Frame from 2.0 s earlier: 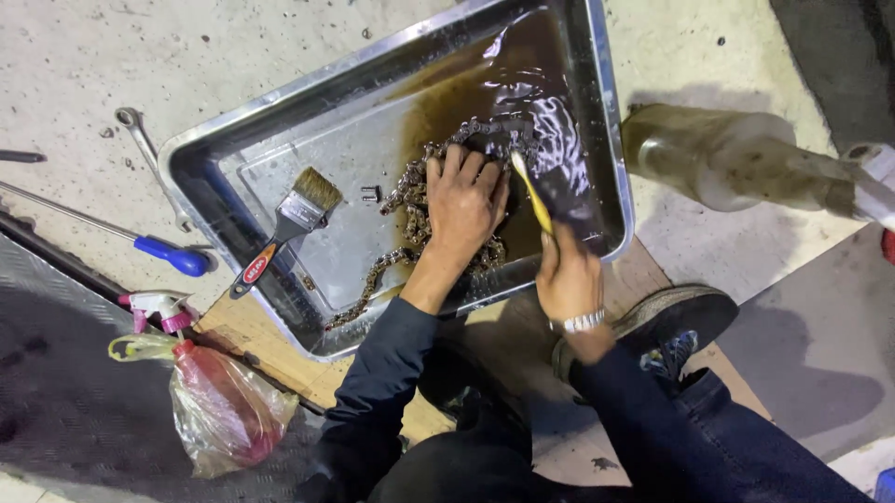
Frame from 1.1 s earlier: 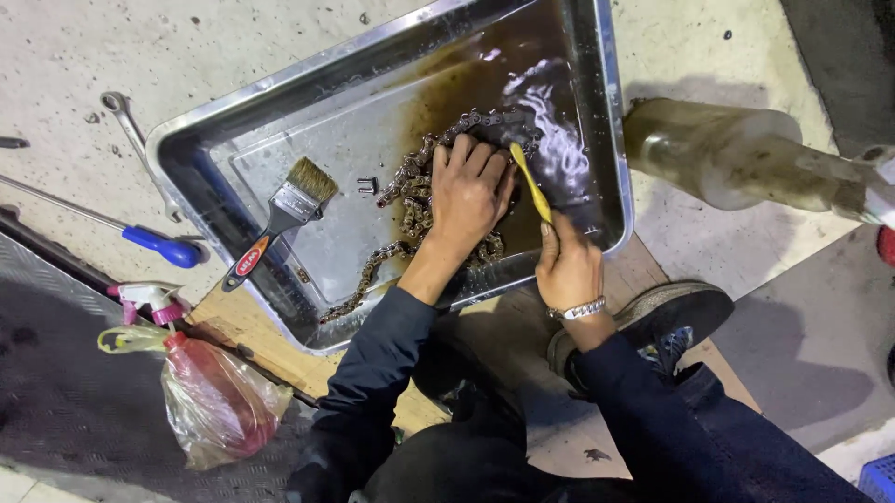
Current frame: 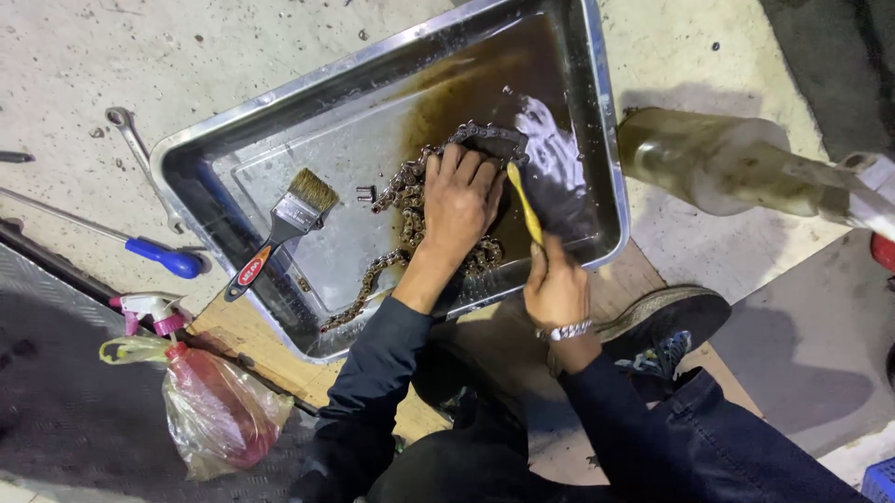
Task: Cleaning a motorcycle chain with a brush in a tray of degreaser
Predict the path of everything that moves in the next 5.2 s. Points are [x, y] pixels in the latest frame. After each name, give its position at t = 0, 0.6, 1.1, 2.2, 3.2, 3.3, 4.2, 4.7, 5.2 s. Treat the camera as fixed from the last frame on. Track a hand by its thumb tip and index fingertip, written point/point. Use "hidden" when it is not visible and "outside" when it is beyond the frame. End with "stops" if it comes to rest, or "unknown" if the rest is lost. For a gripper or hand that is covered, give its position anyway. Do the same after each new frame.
yellow toothbrush: [527, 210] [541, 217] [541, 225] [534, 205] [520, 184] [520, 186] [532, 192] [521, 180] [542, 194]
motorcycle chain: [425, 207] [458, 216] [474, 222] [440, 213] stops
left hand: [500, 174]/[494, 172] [447, 162]/[442, 157] [535, 116]/[540, 98] [490, 187]/[481, 176] [489, 182]/[478, 192] [489, 180]/[478, 191] [491, 181]/[477, 189] [498, 172]/[485, 171] [501, 170]/[492, 166]
right hand: [535, 250]/[538, 239] [559, 255]/[559, 243] [570, 257]/[570, 242] [555, 243]/[553, 232] [542, 218]/[542, 204] [542, 222]/[542, 208] [545, 232]/[548, 220] [541, 216]/[542, 204] [556, 232]/[557, 219]

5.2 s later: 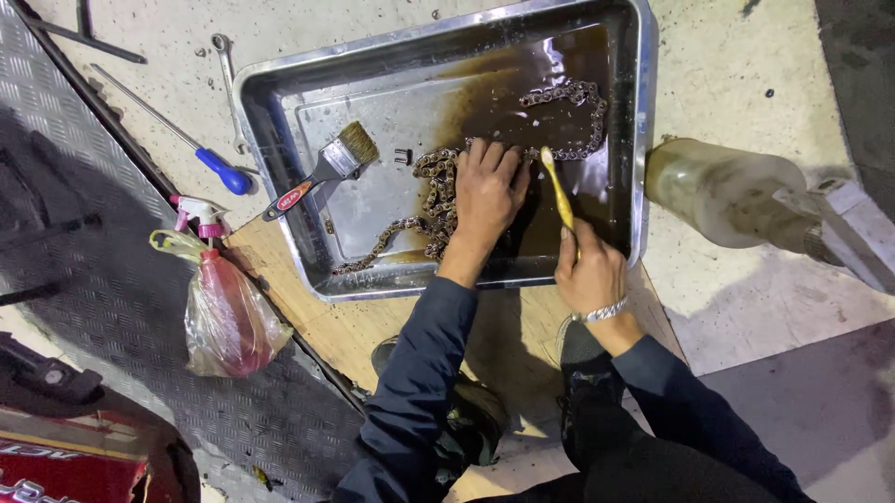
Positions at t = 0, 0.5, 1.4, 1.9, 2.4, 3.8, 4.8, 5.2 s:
yellow toothbrush: [559, 194] [557, 190] [579, 199] [564, 179] [582, 213] [559, 192] [548, 183] [565, 166]
left hand: [526, 161]/[518, 155] [530, 167]/[519, 168] [518, 178]/[504, 172] [529, 168]/[521, 167] [527, 171]/[515, 173] [532, 159]/[518, 162] [522, 161]/[513, 158] [522, 160]/[510, 159]
right hand: [564, 233]/[568, 223] [562, 231]/[566, 219] [586, 239]/[590, 229] [575, 217]/[578, 206] [593, 251]/[596, 242] [570, 230]/[572, 217] [563, 223]/[567, 209] [576, 205]/[578, 194]

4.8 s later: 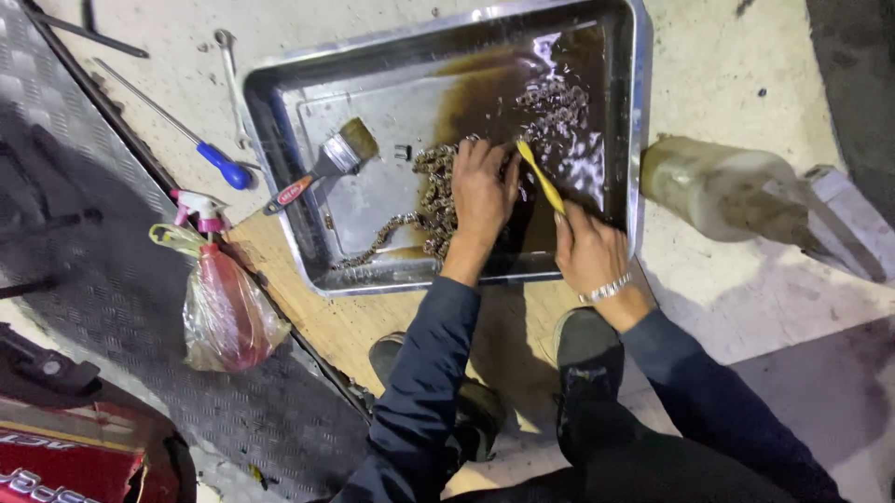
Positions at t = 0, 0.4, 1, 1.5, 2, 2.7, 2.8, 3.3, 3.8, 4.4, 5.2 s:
yellow toothbrush: [544, 180] [561, 163] [582, 182] [556, 175] [566, 157] [583, 193] [568, 185] [549, 163] [566, 206] [552, 168] [571, 196]
right hand: [559, 219]/[562, 206] [571, 202]/[574, 191] [589, 224]/[595, 219] [568, 216]/[572, 201] [578, 200]/[581, 188] [588, 233]/[595, 229] [576, 229]/[582, 221] [560, 200]/[566, 193] [575, 246]/[579, 238] [566, 209]/[571, 198] [581, 238]/[585, 228]

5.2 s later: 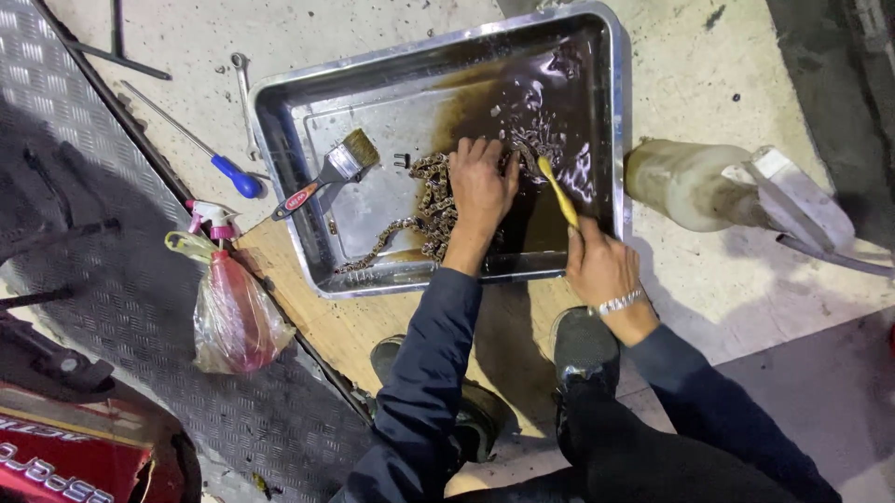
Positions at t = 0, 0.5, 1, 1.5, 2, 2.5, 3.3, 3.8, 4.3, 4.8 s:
yellow toothbrush: [561, 196] [564, 181] [556, 164] [551, 176] [561, 182] [559, 149] [550, 150] [552, 185] [542, 173] [555, 138]
left hand: [516, 158]/[502, 157] [515, 162]/[503, 157] [520, 157]/[505, 159] [517, 156]/[503, 160] [515, 163]/[500, 154] [521, 151]/[512, 151] [518, 152]/[506, 148] [510, 161]/[498, 138] [517, 147]/[507, 143] [516, 146]/[508, 144]
right hand: [572, 235]/[576, 226] [568, 220]/[573, 217] [565, 205]/[569, 194] [559, 214]/[564, 203] [568, 222]/[571, 213] [566, 189]/[571, 180] [552, 191]/[560, 184] [555, 223]/[561, 219] [551, 211]/[556, 205] [562, 178]/[569, 173]

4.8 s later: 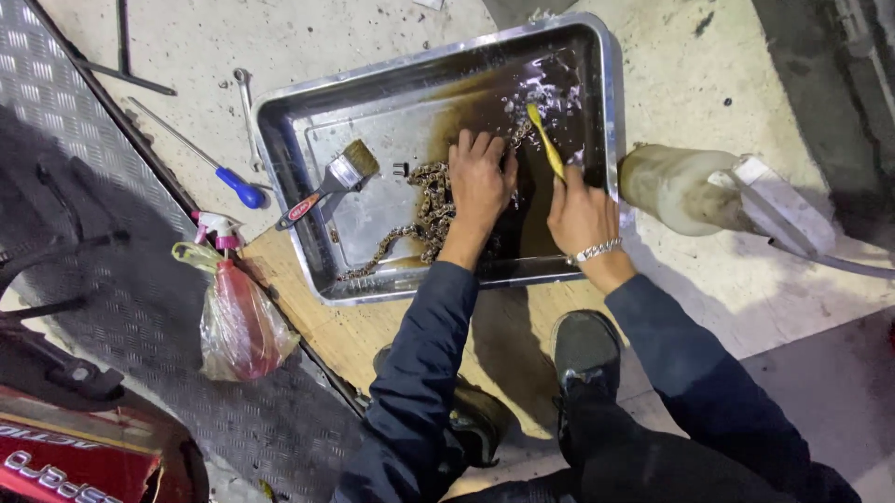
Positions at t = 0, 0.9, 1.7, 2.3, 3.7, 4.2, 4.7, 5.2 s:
yellow toothbrush: [550, 145] [539, 187] [600, 239] [552, 231] [520, 268] [553, 294] [499, 274] [493, 262]
motorcycle chain: [442, 197] [456, 211] [442, 206] [442, 206] [455, 199] [455, 199] [458, 191] [453, 189]
left hand: [511, 154]/[503, 152] [437, 158]/[421, 159] [374, 263]/[360, 257] [411, 244]/[394, 233] [468, 247]/[461, 248] [464, 244]/[461, 236] [468, 236]/[462, 237] [459, 237]/[454, 235]
right hand: [557, 184]/[564, 179] [553, 221]/[557, 216] [610, 276]/[619, 261] [565, 251]/[576, 245] [536, 293]/[537, 285] [574, 344]/[584, 318] [496, 306]/[506, 300] [502, 293]/[504, 288]

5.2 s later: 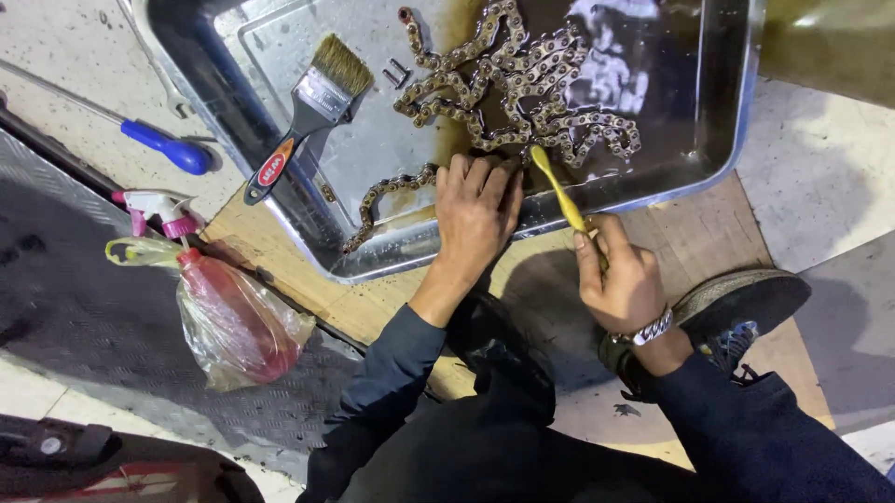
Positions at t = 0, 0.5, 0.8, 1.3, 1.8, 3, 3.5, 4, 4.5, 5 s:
yellow toothbrush: [564, 198] [552, 196] [554, 194] [578, 223] [567, 196] [577, 189] [566, 191] [605, 205] [535, 187] [525, 192]
left hand: [519, 174]/[510, 172] [512, 171]/[502, 176] [510, 170]/[503, 172] [511, 172]/[500, 178] [514, 173]/[510, 172] [512, 171]/[503, 169] [509, 172]/[506, 173] [511, 173]/[504, 176] [487, 156]/[483, 153] [487, 146]/[483, 155]
right hand: [583, 240]/[584, 233] [572, 237]/[570, 230] [574, 235]/[572, 224] [599, 265]/[603, 257] [588, 237]/[588, 231] [609, 218]/[608, 201] [599, 218]/[599, 204] [631, 243]/[636, 235] [550, 228]/[553, 219] [534, 232]/[535, 225]

